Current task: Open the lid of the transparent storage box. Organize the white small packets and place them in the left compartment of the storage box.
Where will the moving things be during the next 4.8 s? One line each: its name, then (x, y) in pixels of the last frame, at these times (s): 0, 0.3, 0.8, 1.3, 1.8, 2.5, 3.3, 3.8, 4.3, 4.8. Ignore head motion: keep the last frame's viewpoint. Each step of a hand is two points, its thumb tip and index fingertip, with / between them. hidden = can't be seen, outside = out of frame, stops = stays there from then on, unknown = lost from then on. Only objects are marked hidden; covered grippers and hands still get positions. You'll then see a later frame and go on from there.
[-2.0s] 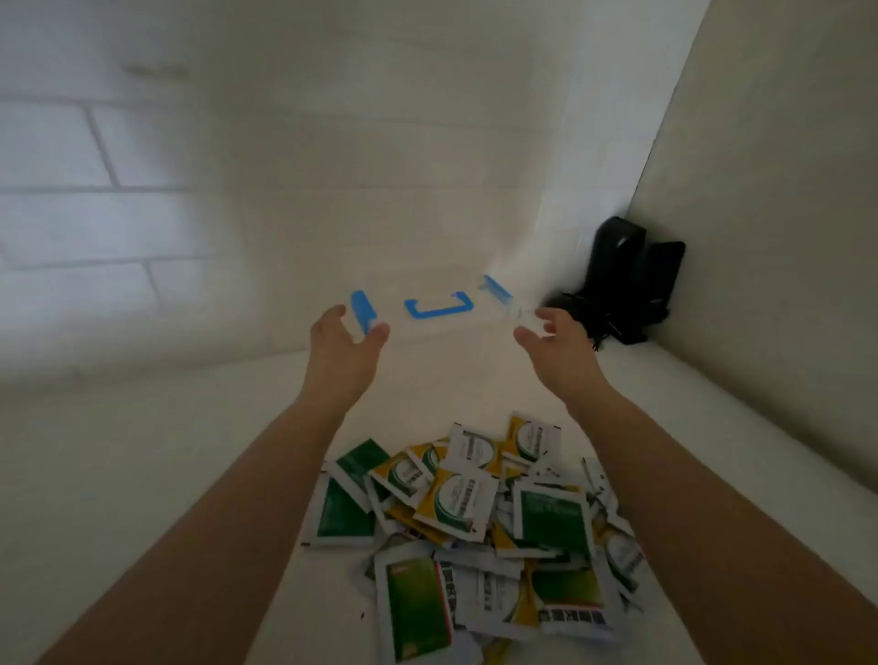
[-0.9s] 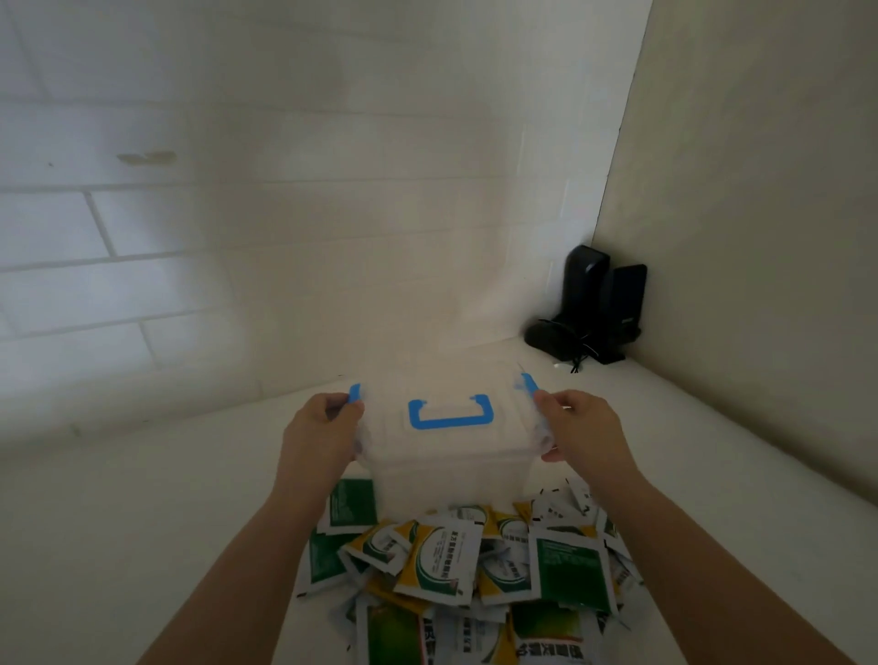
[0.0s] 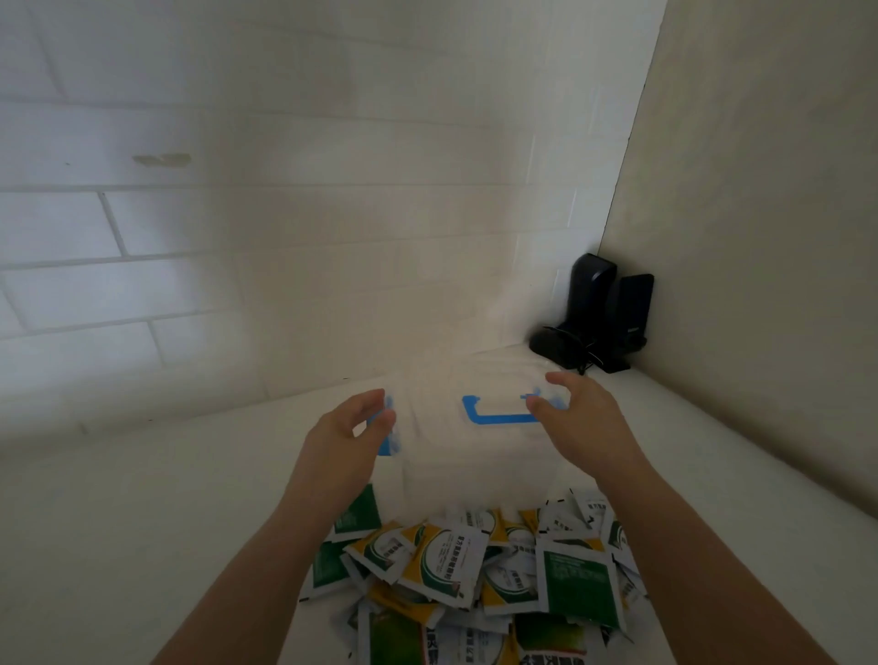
transparent storage box with blue latches: (473, 455) (473, 452) (456, 446) stops
transparent lid with blue handle: (497, 407) (493, 404) (690, 335) (594, 431) stops
stack of white and yellow packets: (444, 564) (444, 564) (444, 564) (444, 564) (450, 556) (391, 519) (417, 538) (383, 513) (402, 535) (384, 520)
left hand: (386, 402)/(382, 381) (379, 416)/(381, 392) (371, 408)/(367, 383) (357, 474)/(361, 451) (439, 590)/(418, 496) (379, 504)/(391, 505) (429, 544)/(441, 515) (355, 501)/(368, 479) (374, 505)/(408, 519) (372, 505)/(373, 479)
right hand: (531, 386)/(549, 364) (543, 393)/(577, 365) (736, 378)/(739, 357) (656, 496)/(622, 480) (439, 584)/(464, 529) (449, 506)/(433, 481) (433, 529)/(426, 499) (445, 554)/(448, 509) (445, 555)/(403, 539) (441, 559)/(441, 569)

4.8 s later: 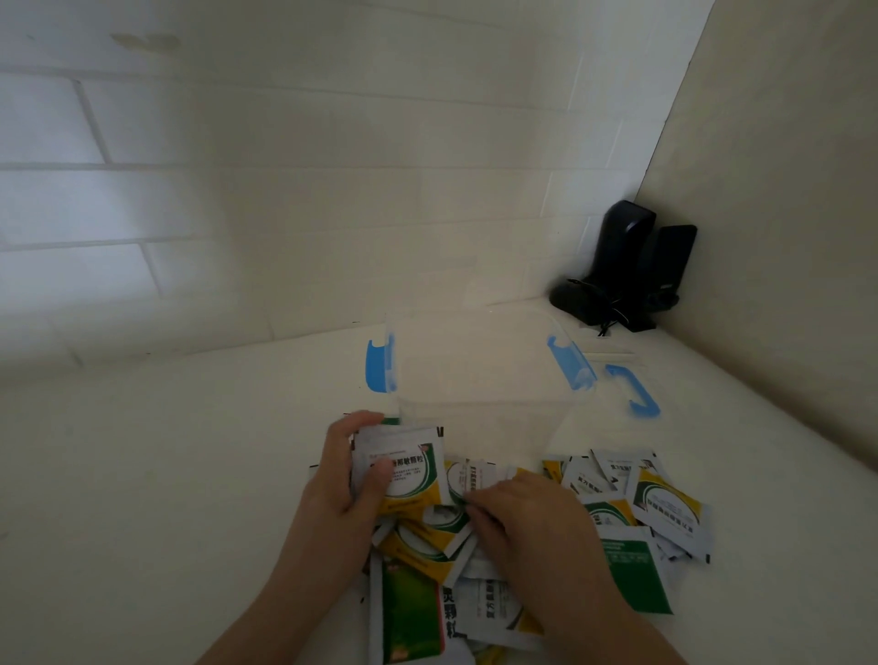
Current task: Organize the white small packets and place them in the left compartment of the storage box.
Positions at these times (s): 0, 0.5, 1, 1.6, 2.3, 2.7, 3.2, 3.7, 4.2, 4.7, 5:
stack of white and yellow packets: (401, 469) (413, 506) (444, 504) (460, 407) (423, 360) (425, 398) stops
stack of white and yellow packets: hidden hidden hidden (380, 492) (380, 492) (380, 492) (380, 492) (409, 493) (435, 494) (441, 502) (441, 507)
left hand: (388, 453)/(391, 425) (399, 435)/(414, 463) (439, 495)/(421, 433) (451, 410)/(453, 380) (413, 334)/(428, 331) (399, 332)/(430, 336) (365, 422)/(371, 423) (390, 472)/(387, 446) (431, 487)/(413, 469) (416, 464)/(426, 462) (448, 504)/(450, 475)
right hand: (460, 511)/(458, 520) (457, 494)/(449, 502) (429, 519)/(466, 419) (444, 426)/(466, 409) (402, 384)/(425, 355) (403, 367)/(421, 347) (439, 449)/(438, 442) (441, 524)/(449, 463) (474, 490)/(467, 456) (446, 518)/(448, 453) (463, 492)/(466, 439)

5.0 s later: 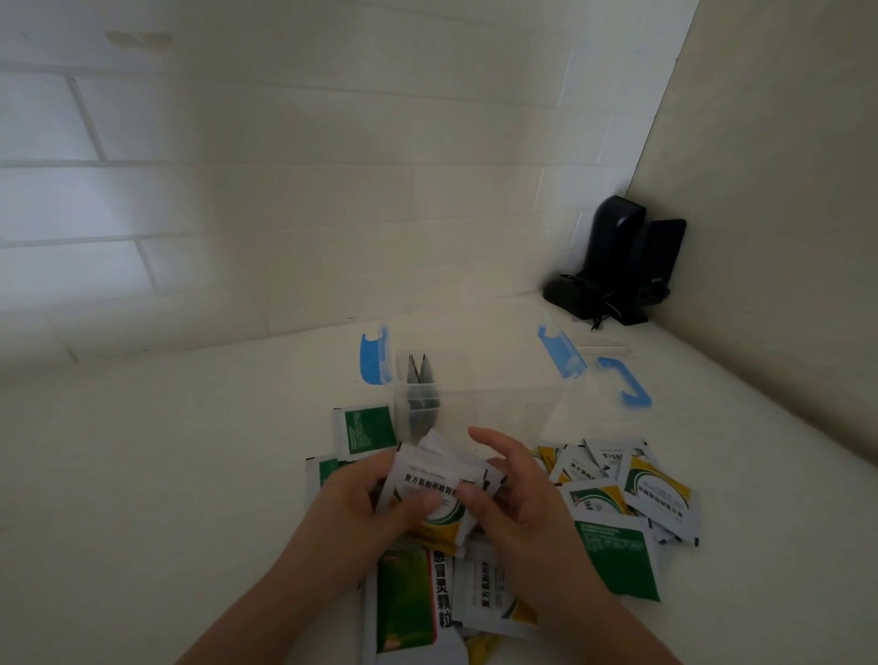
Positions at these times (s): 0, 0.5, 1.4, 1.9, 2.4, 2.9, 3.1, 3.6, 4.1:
stack of white and yellow packets: (436, 494) (378, 447) (387, 456) (452, 530) (425, 477) (428, 500) (437, 489) (469, 317) (457, 354)
left hand: (443, 490)/(445, 462) (372, 441)/(387, 421) (375, 444)/(389, 422) (449, 499)/(467, 461) (415, 458)/(405, 414) (415, 505)/(413, 467) (424, 483)/(432, 463) (451, 311)/(469, 302) (443, 351)/(446, 335)
right hand: (457, 479)/(460, 427) (429, 516)/(432, 457) (453, 512)/(438, 496) (466, 486)/(452, 498) (427, 493)/(443, 434) (419, 516)/(432, 476) (432, 504)/(440, 475) (448, 346)/(472, 321) (438, 382)/(457, 358)

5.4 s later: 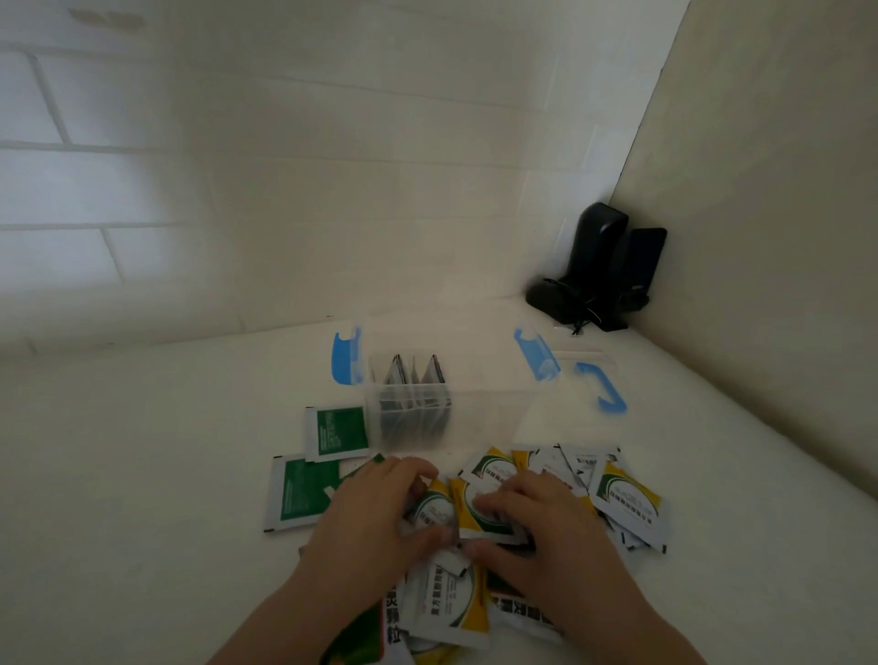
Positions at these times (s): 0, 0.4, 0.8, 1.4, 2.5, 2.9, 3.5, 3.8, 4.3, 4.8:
stack of white and yellow packets: (446, 511) (416, 467) (452, 539) (405, 471) (418, 475) (425, 500) (455, 525) (453, 521) (490, 474) (468, 326)
left hand: (464, 515)/(449, 462) (415, 459)/(383, 431) (429, 468)/(454, 487) (393, 446)/(411, 439) (403, 466)/(427, 418) (398, 478)/(442, 467) (467, 536)/(482, 442) (456, 522)/(441, 441) (476, 473)/(498, 443) (457, 314)/(476, 305)
right hand: (459, 547)/(458, 493) (521, 481)/(507, 479) (478, 524)/(470, 523) (431, 664)/(410, 591) outside/(400, 614) (505, 509)/(480, 490) (448, 539)/(456, 462) (442, 536)/(450, 506) (474, 499)/(489, 468) (464, 326)/(475, 336)

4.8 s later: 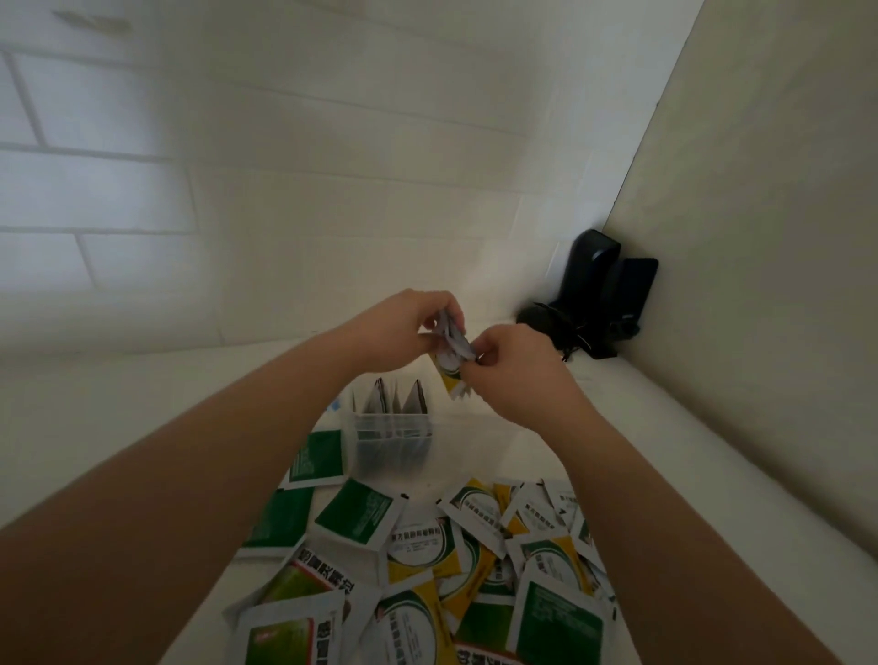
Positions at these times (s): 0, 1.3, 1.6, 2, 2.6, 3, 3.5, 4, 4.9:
stack of white and yellow packets: (454, 352) (456, 386) (451, 403) (445, 418) (448, 429) stops
stack of white and yellow packets: (409, 628) (409, 628) (409, 628) (409, 628) (409, 628) (403, 639) (402, 493) (374, 510) (388, 515)
left hand: (443, 340)/(463, 331) (444, 406)/(468, 370) (445, 403)/(466, 370) (427, 368)/(462, 359) (412, 494)/(428, 500) (397, 526)/(407, 522) (392, 497)/(405, 475) (355, 484)/(379, 485) (368, 488)/(385, 492)
right hand: (449, 353)/(460, 364) (455, 403)/(458, 377) (442, 400)/(457, 379) (446, 377)/(450, 369) (436, 507)/(432, 498) (379, 651)/(368, 550) (435, 531)/(456, 520) (462, 524)/(450, 528) (479, 523)/(472, 537)

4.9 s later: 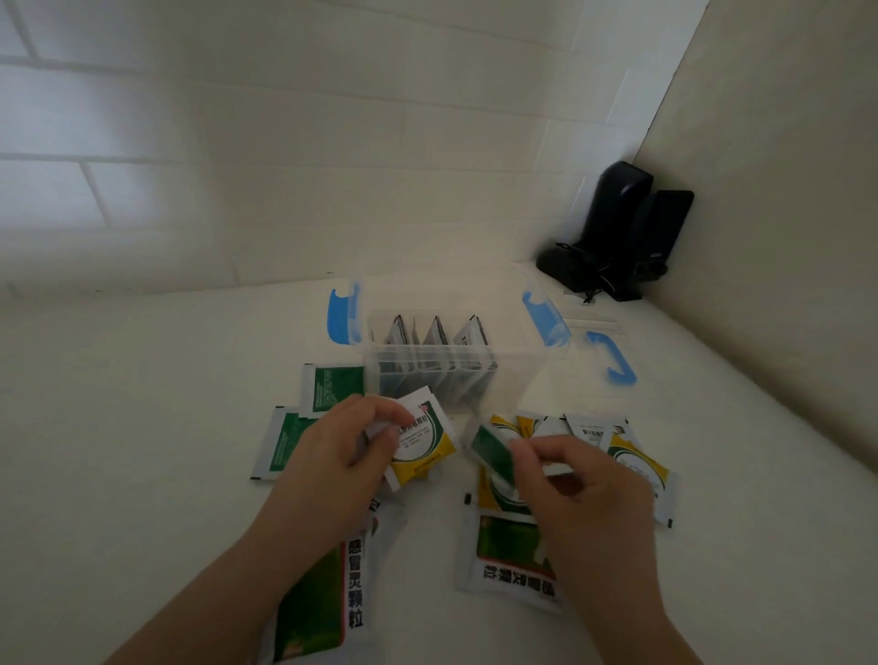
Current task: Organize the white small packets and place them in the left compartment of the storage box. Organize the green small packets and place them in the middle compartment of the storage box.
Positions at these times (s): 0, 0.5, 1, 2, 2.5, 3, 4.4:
stack of white and yellow packets: (417, 436) (421, 442) (414, 434) (449, 439) (448, 452) (521, 344) (507, 364)
left hand: (394, 416)/(412, 419) (405, 420)/(413, 408) (391, 419)/(414, 422) (439, 449)/(453, 434) (441, 448)/(420, 383) (496, 321)/(512, 314) (418, 420)/(434, 420)
right hand: (507, 446)/(501, 459) (463, 467)/(456, 449) (479, 456)/(468, 459) (482, 443)/(496, 421) (446, 461)/(456, 422) (518, 372)/(525, 368) (478, 472)/(470, 454)

